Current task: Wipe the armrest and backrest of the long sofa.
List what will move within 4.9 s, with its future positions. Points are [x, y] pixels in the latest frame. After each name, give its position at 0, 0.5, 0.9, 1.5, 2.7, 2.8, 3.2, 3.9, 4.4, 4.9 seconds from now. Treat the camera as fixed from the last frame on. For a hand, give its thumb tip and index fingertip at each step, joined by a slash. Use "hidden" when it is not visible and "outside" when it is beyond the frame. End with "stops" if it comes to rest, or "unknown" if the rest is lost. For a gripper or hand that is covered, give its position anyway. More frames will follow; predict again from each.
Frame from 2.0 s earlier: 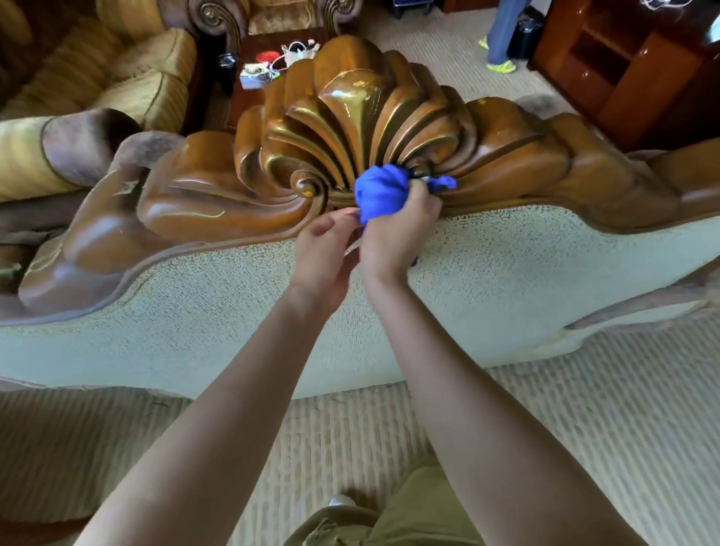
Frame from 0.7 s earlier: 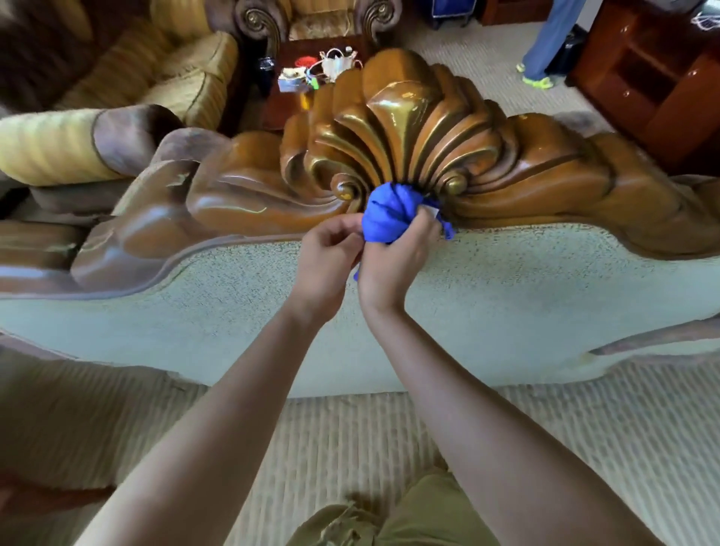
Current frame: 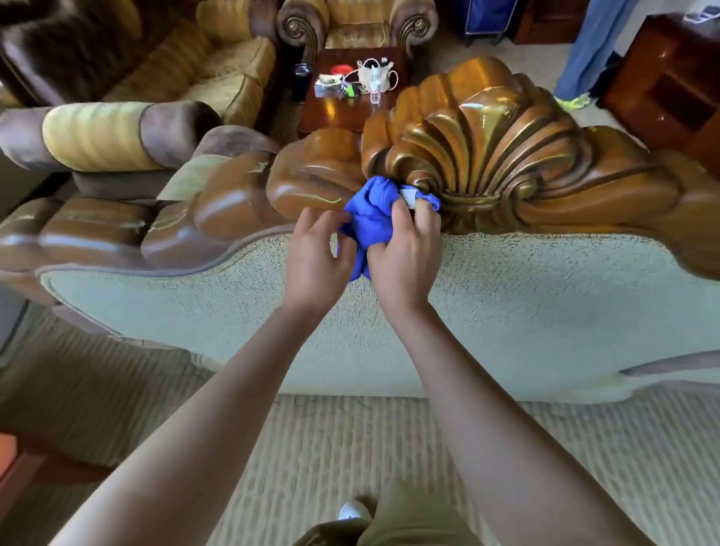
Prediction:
blue cleaning cloth: [374, 216] [383, 224] [316, 201] [324, 197] [413, 222] [402, 218] [376, 211] [403, 169] [354, 186] [403, 229]
left hand: [342, 236]/[348, 219] [358, 244]/[361, 244] [291, 227]/[301, 226] [308, 210]/[307, 179] [422, 259]/[409, 234] [407, 254]/[389, 224] [364, 244]/[358, 229] [403, 210]/[414, 168] [350, 213]/[350, 193] [402, 264]/[413, 257]
right hand: [388, 244]/[391, 204] [386, 261]/[398, 218] [312, 235]/[328, 190] [327, 214]/[344, 188] [454, 240]/[453, 216] [441, 239]/[444, 209] [382, 238]/[400, 212] [446, 211]/[456, 179] [406, 233]/[415, 206] [442, 256]/[439, 249]

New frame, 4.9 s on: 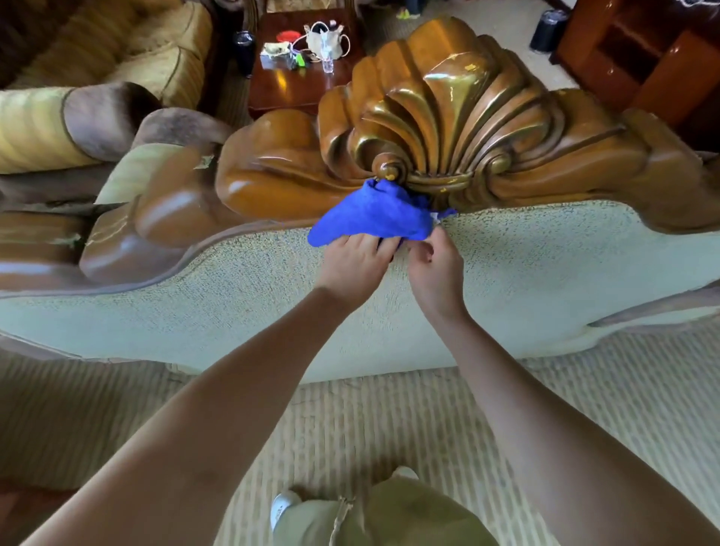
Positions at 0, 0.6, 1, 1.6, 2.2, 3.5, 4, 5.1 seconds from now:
blue cleaning cloth: [375, 215] [249, 231] [383, 220] [326, 230] [286, 234] [234, 175] [232, 173] [249, 186]
left hand: [377, 253]/[388, 243] [255, 259]/[260, 248] [351, 257]/[362, 241] [200, 224]/[183, 179] [176, 209]/[173, 182] [125, 145]/[158, 137] [158, 161]/[180, 155] [149, 159]/[174, 148]
right hand: [418, 241]/[414, 232] [293, 262]/[298, 247] [441, 225]/[440, 221] [278, 240]/[297, 220] [254, 245]/[263, 226] [206, 160]/[217, 151] [206, 152]/[215, 146] [208, 117]/[244, 132]

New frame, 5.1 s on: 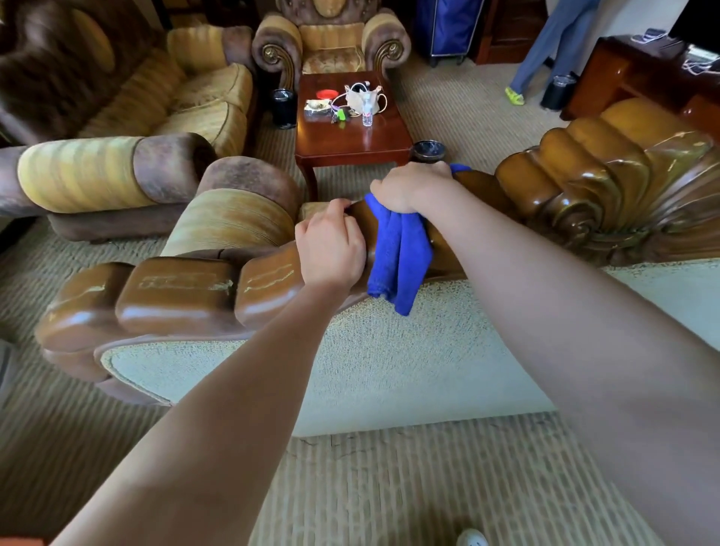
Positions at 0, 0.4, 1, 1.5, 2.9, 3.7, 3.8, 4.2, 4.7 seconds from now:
blue cleaning cloth: [401, 239] [416, 243] [405, 233] [410, 211] [413, 219] [418, 216] [404, 214] [422, 211] [441, 218]
left hand: [343, 216]/[347, 204] [343, 220]/[345, 206] [450, 163]/[441, 182] [494, 177]/[489, 197] [497, 158]/[489, 179] [489, 174]/[510, 177] [472, 170]/[497, 177] [493, 161]/[519, 160] [506, 172]/[520, 182]
right hand: [380, 177]/[396, 189] [394, 195]/[403, 208] [525, 82]/[502, 91] [520, 109]/[510, 117] [562, 83]/[561, 85] [544, 105]/[551, 114] [541, 103]/[551, 111] [559, 87]/[568, 91] [554, 80]/[563, 86]

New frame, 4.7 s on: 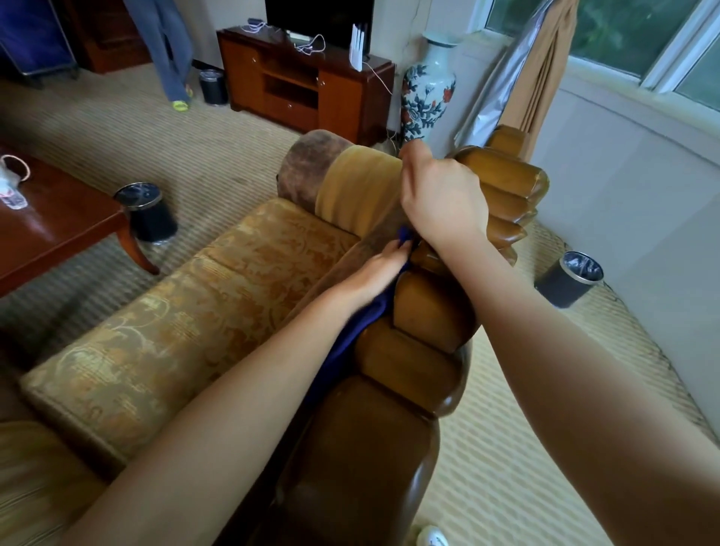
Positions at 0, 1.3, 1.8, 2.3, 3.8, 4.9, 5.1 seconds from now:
blue cleaning cloth: [360, 321] [309, 420] [301, 437] [304, 448] outside [401, 398] [382, 422]
left hand: [403, 248]/[399, 242] [350, 336]/[347, 322] [344, 344]/[347, 333] [344, 352]/[343, 334] outside/[262, 490] [462, 476]/[426, 450] [457, 497]/[409, 470]
right hand: [416, 155]/[415, 154] [426, 329]/[404, 309] [426, 331]/[409, 314] [428, 331]/[409, 318] outside/[312, 541] [432, 474]/[431, 486] [425, 508]/[423, 511]

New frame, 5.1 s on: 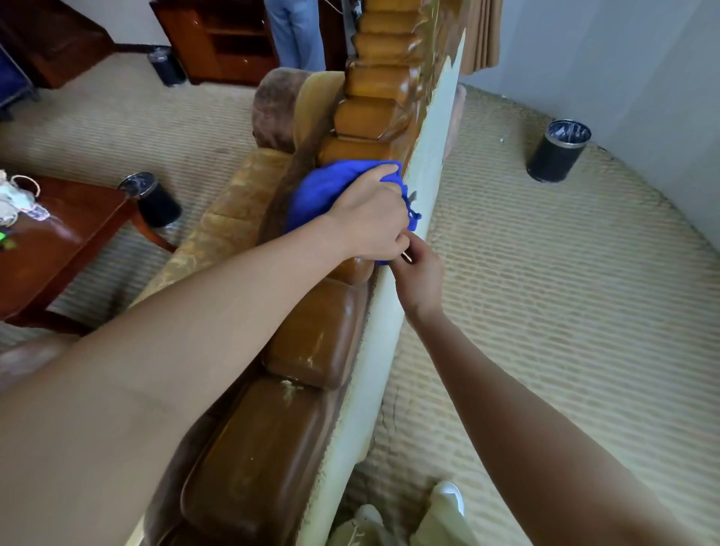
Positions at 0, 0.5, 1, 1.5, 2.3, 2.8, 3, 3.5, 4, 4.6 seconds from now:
blue cleaning cloth: [343, 197] [318, 278] [305, 328] [347, 307] [326, 312] [311, 328] [328, 318] [329, 333] [314, 355] [327, 338]
left hand: [404, 229]/[375, 234] [379, 342]/[351, 343] [358, 391]/[336, 392] [362, 302]/[367, 283] [362, 216]/[377, 181] [354, 211]/[371, 181] [356, 215]/[371, 183] stops
right hand: [389, 250]/[385, 245] [365, 352]/[360, 344] [349, 402]/[343, 397] [366, 322]/[349, 301] [356, 272]/[355, 282] [348, 305]/[342, 289] [378, 288]/[367, 286] [377, 322]/[363, 312] [354, 383]/[342, 382] [373, 304]/[368, 310]

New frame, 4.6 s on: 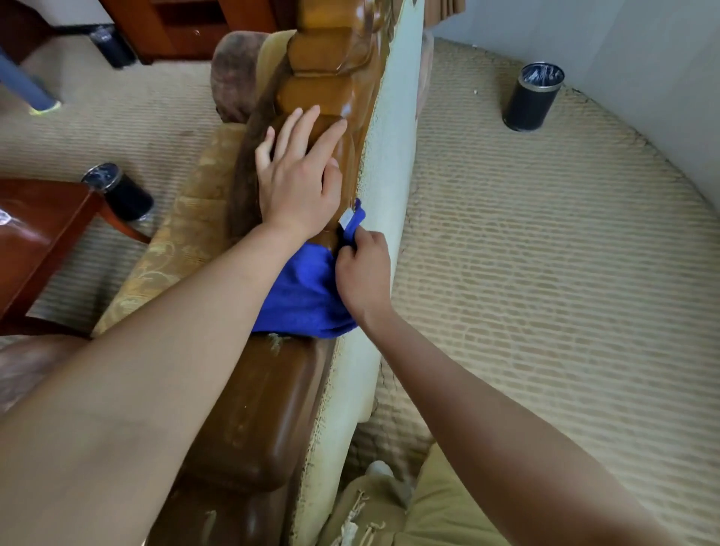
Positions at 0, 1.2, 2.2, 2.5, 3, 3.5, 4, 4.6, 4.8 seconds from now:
blue cleaning cloth: [309, 290] [243, 264] [286, 215] [289, 274] [295, 248] [295, 255] [282, 282] [305, 293] [303, 293]
left hand: [326, 162]/[339, 125] [211, 235]/[212, 223] [259, 166]/[275, 166] [258, 231]/[270, 236] [252, 183]/[243, 179] [249, 186]/[270, 217] [326, 268]/[316, 260] [305, 263]/[316, 246] [283, 257]/[294, 235]
right hand: [353, 252]/[347, 256] [230, 210]/[223, 195] [283, 122]/[282, 102] [280, 125]/[283, 105] [292, 128]/[285, 106] [297, 127]/[280, 112] [305, 170]/[281, 144] [352, 235]/[332, 207] [346, 256]/[324, 226]

